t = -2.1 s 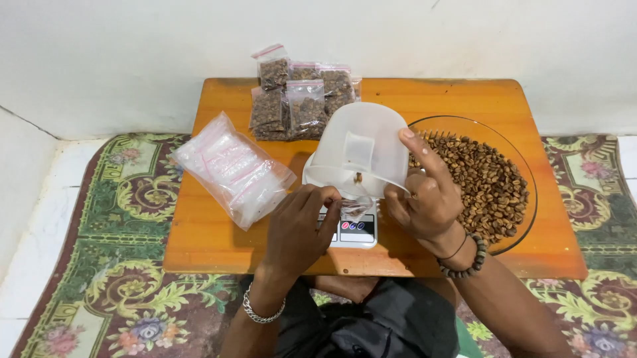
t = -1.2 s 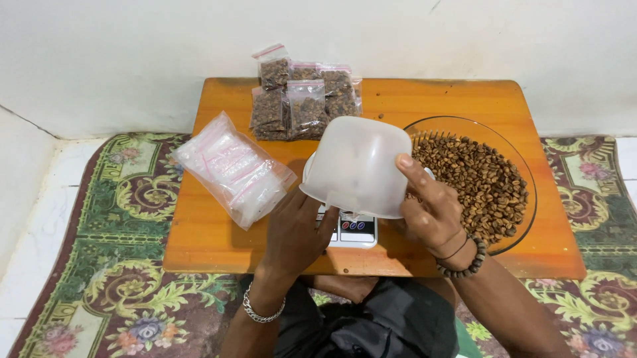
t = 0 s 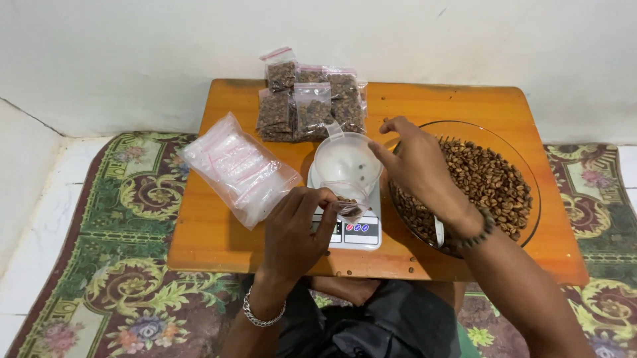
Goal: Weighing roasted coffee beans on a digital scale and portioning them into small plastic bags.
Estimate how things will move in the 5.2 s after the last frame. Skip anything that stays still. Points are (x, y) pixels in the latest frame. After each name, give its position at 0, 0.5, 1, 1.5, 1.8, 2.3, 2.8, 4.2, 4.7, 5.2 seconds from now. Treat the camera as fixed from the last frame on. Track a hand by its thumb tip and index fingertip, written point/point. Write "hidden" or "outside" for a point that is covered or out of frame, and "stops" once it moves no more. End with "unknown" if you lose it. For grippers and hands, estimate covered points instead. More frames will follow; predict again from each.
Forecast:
small zip bag of coffee beans: (345, 202) (346, 200) (351, 201) (354, 211) (353, 213) (366, 213) (373, 203) (316, 116) (309, 108) (309, 108)
metal spoon: (439, 225) (439, 225) (439, 225) (439, 225) (439, 225) (439, 225) hidden (434, 200) (435, 199) (440, 209)
left hand: (335, 200)/(335, 201) (335, 197)/(335, 198) (336, 197)/(338, 184) (363, 202)/(361, 196) (359, 205)/(357, 201) (337, 203)/(330, 202) (372, 238)/(353, 180) (339, 108)/(339, 99) (342, 125)/(348, 121) (316, 140)/(320, 133)
right hand: (375, 146)/(383, 131) (370, 202)/(365, 194) (376, 193)/(369, 188) (376, 199)/(367, 197) (375, 203)/(368, 201) (397, 198)/(392, 198) (417, 190)/(406, 187) (421, 211)/(428, 202) (419, 217)/(431, 205) (437, 211)/(434, 204)

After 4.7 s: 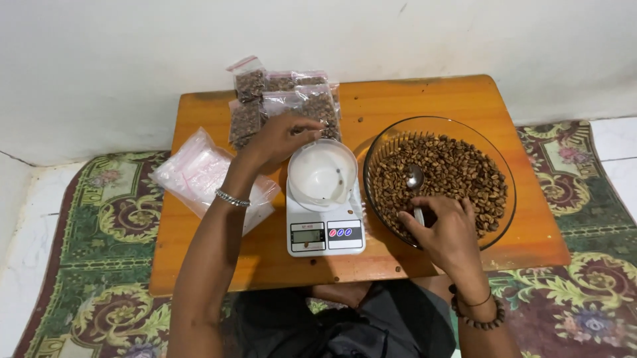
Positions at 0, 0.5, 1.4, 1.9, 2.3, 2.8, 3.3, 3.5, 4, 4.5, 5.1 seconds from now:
translucent plastic measuring cup: (322, 173) (321, 181) (320, 182) (319, 182) (319, 182) (316, 183) stops
metal spoon: (417, 199) (421, 208) (380, 202) (409, 208) (422, 202) (378, 203) (410, 211) (419, 204) (385, 204) (408, 211) (379, 204)
left hand: (317, 134)/(324, 129) (294, 150)/(298, 143) (283, 167)/(281, 156) (274, 176)/(277, 153) (276, 173)/(279, 153) (280, 173)/(286, 158) stops
right hand: (402, 218)/(413, 205) (418, 211)/(415, 204) (385, 219)/(383, 207) (407, 215)/(409, 207) (432, 210)/(430, 204) (383, 223)/(381, 215) (412, 215)/(412, 211) (428, 211)/(426, 203) (390, 226)/(386, 215) (409, 215)/(410, 212) (384, 223)/(380, 214)

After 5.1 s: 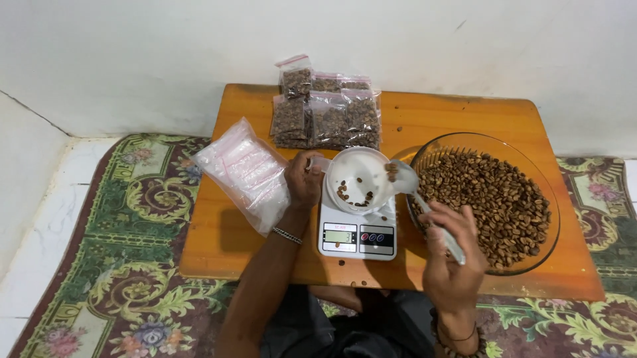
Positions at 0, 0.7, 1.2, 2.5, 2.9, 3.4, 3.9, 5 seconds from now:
metal spoon: (427, 210) (450, 222) (450, 212) (453, 211) (453, 204) (449, 217) (442, 208) (461, 209)
right hand: (429, 230)/(425, 220) (458, 221)/(458, 214) (441, 231)/(438, 223) (460, 227)/(460, 214) (456, 219)/(456, 203) (454, 222)/(452, 215) (448, 229)/(444, 217) (472, 224)/(467, 212)

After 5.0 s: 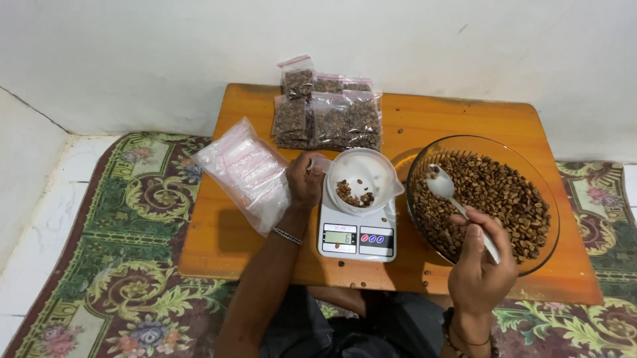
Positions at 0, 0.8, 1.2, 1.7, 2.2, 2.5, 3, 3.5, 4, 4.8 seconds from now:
metal spoon: (463, 212) (444, 225) (462, 219) (416, 209) (448, 223) (460, 218) (429, 211) (446, 224) (461, 215) (461, 223)
right hand: (474, 227)/(469, 215) (440, 227)/(441, 224) (469, 224)/(465, 216) (417, 230)/(412, 219) (443, 225)/(446, 221) (468, 221)/(463, 214) (427, 231)/(422, 223) (443, 224)/(444, 222) (470, 225)/(462, 219) (456, 229)/(459, 223)

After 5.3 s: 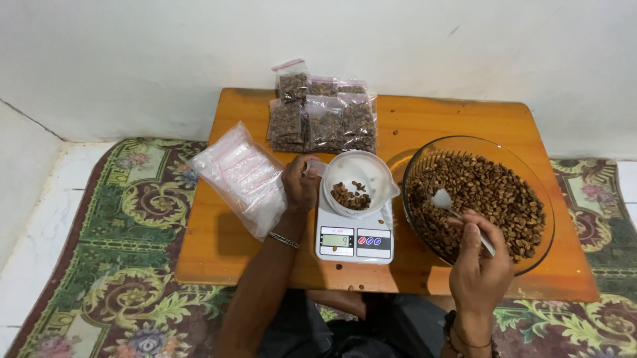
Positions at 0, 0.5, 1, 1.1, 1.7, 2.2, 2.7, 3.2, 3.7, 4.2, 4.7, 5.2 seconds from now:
metal spoon: (462, 219) (416, 208) (440, 224) (445, 222) (429, 211) (448, 220) (458, 216) (418, 209) (441, 224) (455, 211) (434, 207) (445, 227)
right hand: (472, 226)/(466, 217) (421, 231)/(413, 221) (441, 225)/(438, 223) (449, 224)/(443, 220) (435, 233)/(428, 219) (447, 225)/(447, 219) (469, 225)/(464, 215) (421, 233)/(415, 222) (437, 224)/(436, 222) (470, 223)/(463, 212) (436, 227)/(429, 216) (443, 227)/(439, 224)

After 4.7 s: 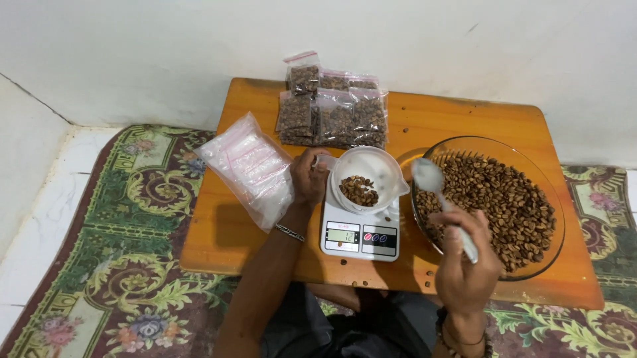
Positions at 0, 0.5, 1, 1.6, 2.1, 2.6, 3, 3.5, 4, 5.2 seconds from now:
metal spoon: (447, 208) (455, 228) (473, 215) (462, 204) (456, 221) (441, 213) (467, 219) (467, 221) (437, 213) (457, 216)
right hand: (447, 228)/(441, 217) (453, 229)/(449, 225) (487, 224)/(480, 218) (462, 222)/(457, 210) (461, 225)/(456, 217) (441, 235)/(438, 222) (463, 224)/(463, 217) (477, 225)/(468, 216) (440, 233)/(435, 221) (469, 233)/(462, 221)

